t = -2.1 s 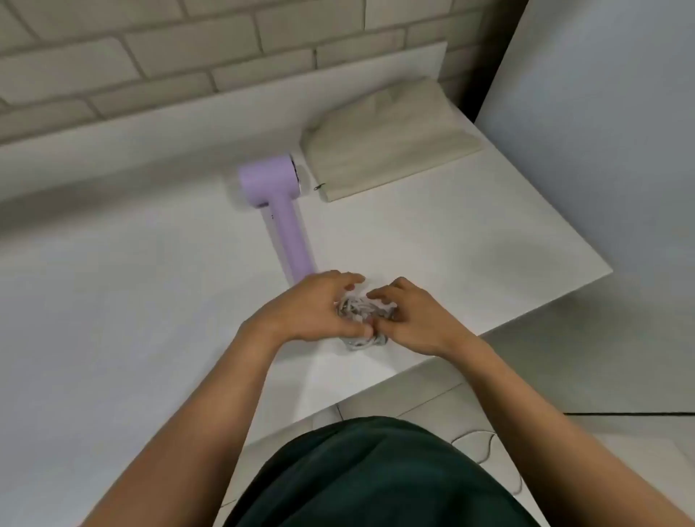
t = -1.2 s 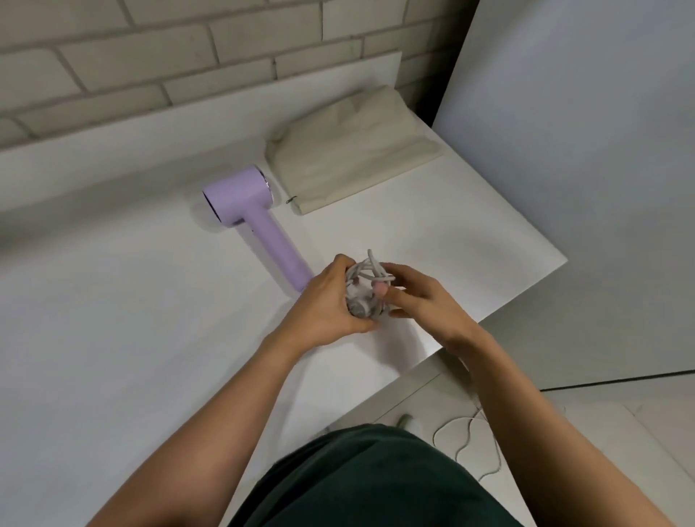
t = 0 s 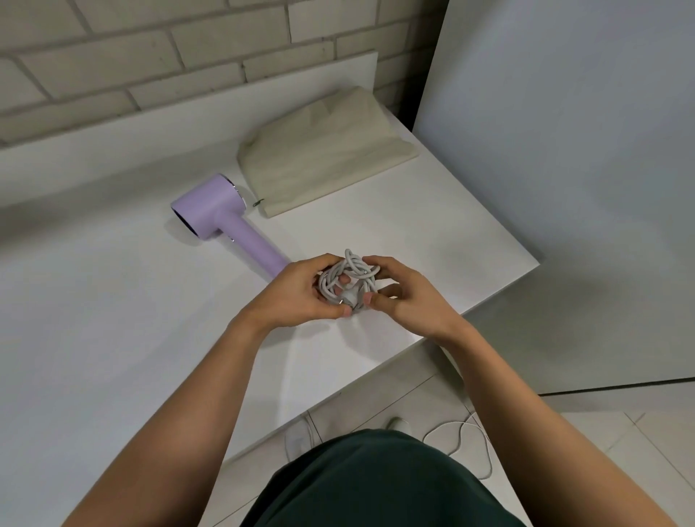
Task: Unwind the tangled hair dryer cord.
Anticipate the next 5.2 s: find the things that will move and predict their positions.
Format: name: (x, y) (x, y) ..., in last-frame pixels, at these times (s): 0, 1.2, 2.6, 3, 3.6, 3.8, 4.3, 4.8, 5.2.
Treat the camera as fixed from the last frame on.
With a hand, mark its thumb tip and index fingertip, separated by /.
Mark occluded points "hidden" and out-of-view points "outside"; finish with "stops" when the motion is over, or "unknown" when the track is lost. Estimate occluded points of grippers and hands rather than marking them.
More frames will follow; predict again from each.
grey hair dryer cord: (347, 281) (351, 283) (336, 280) (340, 269) (338, 268) (335, 269) (338, 262) (332, 268) (336, 276)
left hand: (351, 310)/(352, 270) (347, 277)/(346, 241) (343, 266)/(330, 276) (348, 262)/(339, 252) (340, 256)/(337, 248) (335, 254)/(334, 249) (344, 265)/(332, 245) (319, 243)/(329, 245) (327, 250)/(330, 254)
right hand: (363, 295)/(361, 260) (378, 258)/(379, 235) (392, 274)/(396, 267) (378, 259)/(375, 260) (376, 255)/(392, 262) (373, 266)/(371, 260) (371, 256)/(375, 261) (348, 269)/(357, 277) (366, 281)/(357, 239)

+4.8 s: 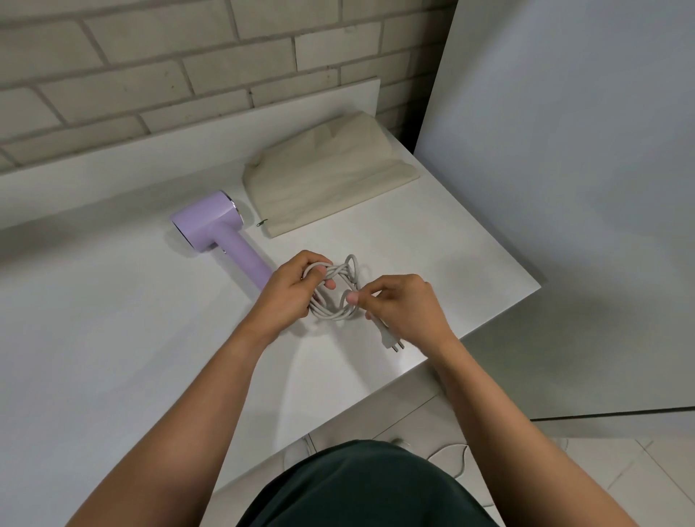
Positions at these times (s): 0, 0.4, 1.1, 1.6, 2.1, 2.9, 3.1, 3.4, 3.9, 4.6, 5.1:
grey hair dryer cord: (333, 290) (337, 298) (340, 301) (338, 296) (345, 299) (340, 293) (342, 292) (341, 292) (329, 295) (323, 308) (318, 296)
left hand: (321, 265)/(331, 267) (328, 272)/(331, 276) (327, 269)/(341, 257) (321, 259)/(324, 263) (329, 279)/(355, 265) (287, 259)/(305, 263) (286, 257)/(300, 265) (301, 267)/(312, 267) (282, 295)/(294, 273) (309, 316)/(308, 304) (295, 292)/(304, 295)
right hand: (348, 292)/(357, 300) (367, 304)/(358, 262) (348, 301)/(354, 284) (348, 299)/(341, 270) (356, 301)/(355, 282) (348, 296)/(356, 274) (351, 298)/(362, 278) (352, 289)/(353, 267) (341, 285)/(342, 280) (337, 280)/(340, 307) (320, 301)/(311, 264)

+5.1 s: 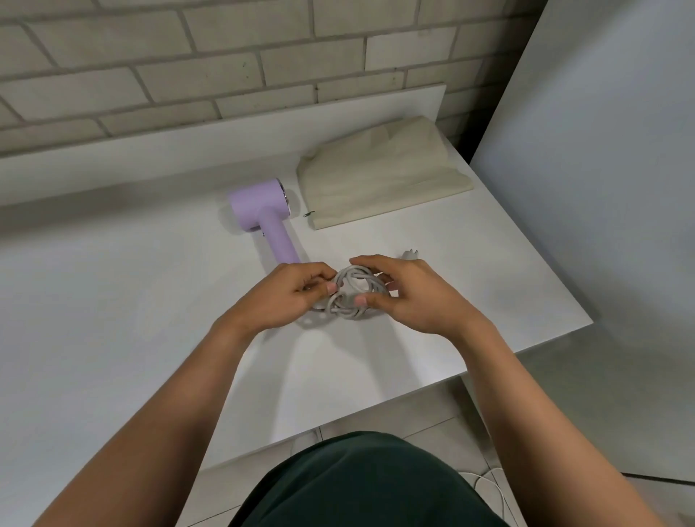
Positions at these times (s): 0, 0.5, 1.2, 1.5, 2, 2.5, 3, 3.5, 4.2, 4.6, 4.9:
grey hair dryer cord: (354, 291) (355, 287) (360, 303) (366, 292) (366, 299) (366, 289) (364, 293) (362, 300) (358, 299) (355, 302) (353, 295)
left hand: (332, 285)/(340, 288) (351, 305)/(351, 277) (347, 311)/(350, 295) (346, 293)/(356, 275) (350, 297)/(363, 273) (354, 273)/(355, 285) (365, 288)/(355, 286) (365, 281)/(360, 285) (358, 283)/(358, 282) (366, 301)/(356, 289) (364, 293)/(353, 285)
right hand: (355, 297)/(352, 259) (367, 281)/(360, 257) (377, 289)/(375, 292) (392, 268)/(388, 269) (378, 274)/(375, 276) (407, 240)/(397, 235) (373, 244)/(368, 246) (388, 255)/(359, 222) (392, 251)/(373, 232) (367, 257)/(363, 259) (376, 256)/(361, 240)

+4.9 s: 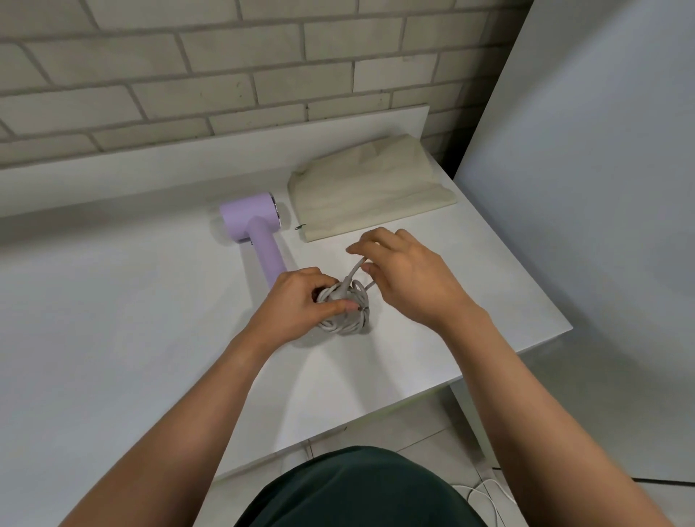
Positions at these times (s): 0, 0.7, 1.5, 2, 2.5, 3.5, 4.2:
grey hair dryer cord: (345, 304) (342, 324) (337, 304) (342, 297) (328, 300) (336, 300) (335, 288)
left hand: (356, 302)/(345, 295) (337, 296)/(348, 301) (328, 270)/(336, 281) (341, 269)/(331, 275) (338, 295)/(339, 300) (330, 269)/(334, 294) (321, 262)/(338, 255)
right hand: (367, 266)/(352, 251) (437, 247)/(433, 249) (401, 290)/(386, 277) (368, 297)/(367, 288) (354, 298)/(347, 279) (352, 295)/(350, 286) (349, 291)/(351, 283)

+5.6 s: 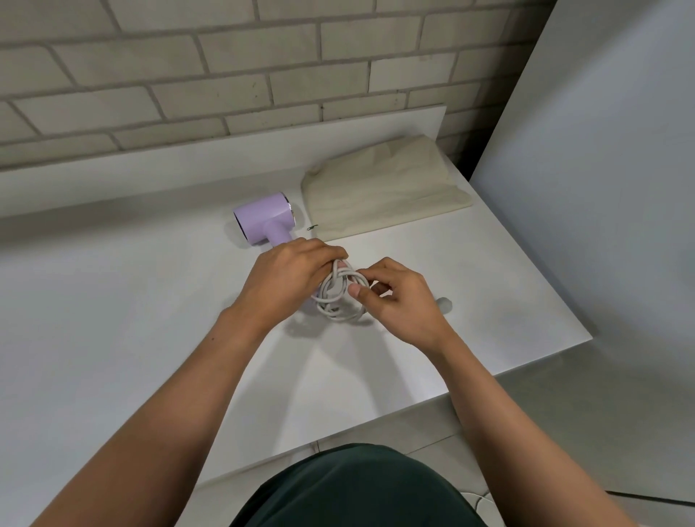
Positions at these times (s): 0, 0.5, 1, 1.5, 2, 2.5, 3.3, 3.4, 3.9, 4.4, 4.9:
grey hair dryer cord: (340, 291) (344, 286) (340, 288) (345, 292) (345, 291) (342, 308) (339, 296) (339, 296) (335, 304) (331, 303) (337, 305)
purple hair dryer: (276, 233) (277, 227) (274, 219) stops
left hand: (335, 261)/(343, 255) (327, 265)/(342, 240) (330, 242)/(340, 241) (331, 248)/(353, 234) (343, 229)/(345, 243) (313, 241)/(334, 227) (336, 233)/(336, 250) (336, 233)/(336, 252) (333, 262)/(336, 265) (313, 234)/(319, 241) (313, 248)/(325, 252)
right hand: (352, 287)/(346, 280) (360, 278)/(355, 279) (351, 281)/(346, 278) (359, 284)/(349, 281) (360, 282)/(351, 278) (358, 294)/(345, 292) (343, 306)/(340, 270) (345, 311)/(342, 268) (345, 304)/(342, 270) (350, 295)/(346, 272) (356, 295)/(358, 289)

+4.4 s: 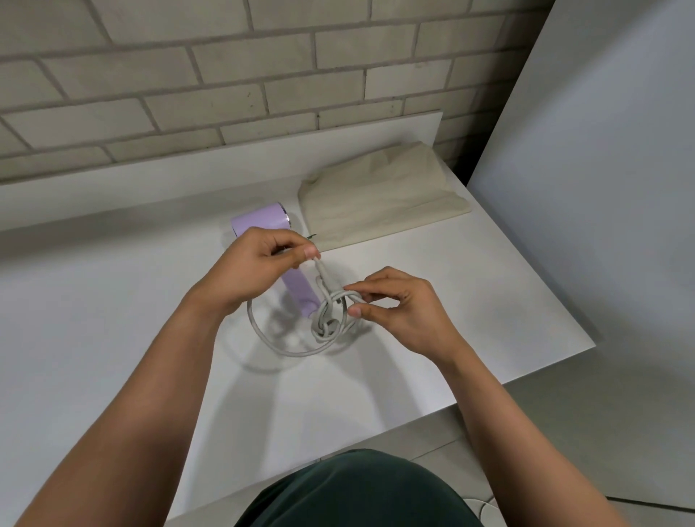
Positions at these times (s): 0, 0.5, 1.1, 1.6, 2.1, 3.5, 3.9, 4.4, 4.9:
grey hair dryer cord: (331, 318) (337, 319) (342, 311) (339, 309) (337, 301) (321, 286) (317, 294) (310, 297) (318, 294)
left hand: (312, 247)/(319, 255) (312, 261)/(324, 265) (313, 286)/(326, 287) (344, 362)/(330, 334) (335, 335)/(325, 329) (310, 298)/(309, 284) (311, 296)/(315, 288) stops
right hand: (351, 309)/(346, 286) (357, 309)/(359, 303) (358, 300)/(361, 297) (351, 306)/(359, 293) (385, 294)/(374, 287) (390, 259)/(391, 259) (407, 285)/(383, 250) (339, 273)/(338, 274) (396, 233)/(395, 236)

